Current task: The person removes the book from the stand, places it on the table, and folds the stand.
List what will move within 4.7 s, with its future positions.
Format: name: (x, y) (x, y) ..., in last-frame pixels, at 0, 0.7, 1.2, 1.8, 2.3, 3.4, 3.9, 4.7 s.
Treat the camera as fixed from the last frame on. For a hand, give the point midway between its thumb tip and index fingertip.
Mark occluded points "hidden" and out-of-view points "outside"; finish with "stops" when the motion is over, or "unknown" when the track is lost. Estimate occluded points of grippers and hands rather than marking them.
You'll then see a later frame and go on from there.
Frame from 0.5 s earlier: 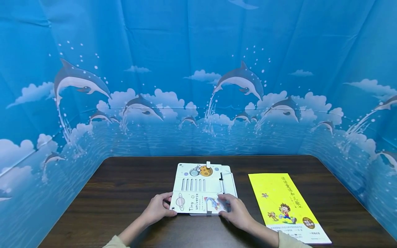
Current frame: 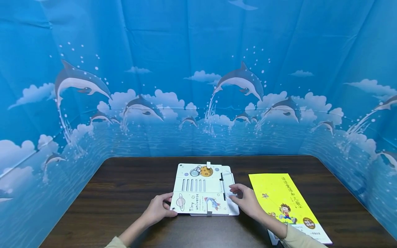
right hand: (224, 193) (225, 197) (225, 198) (223, 199) (213, 196) (202, 208) (203, 197) (206, 171)

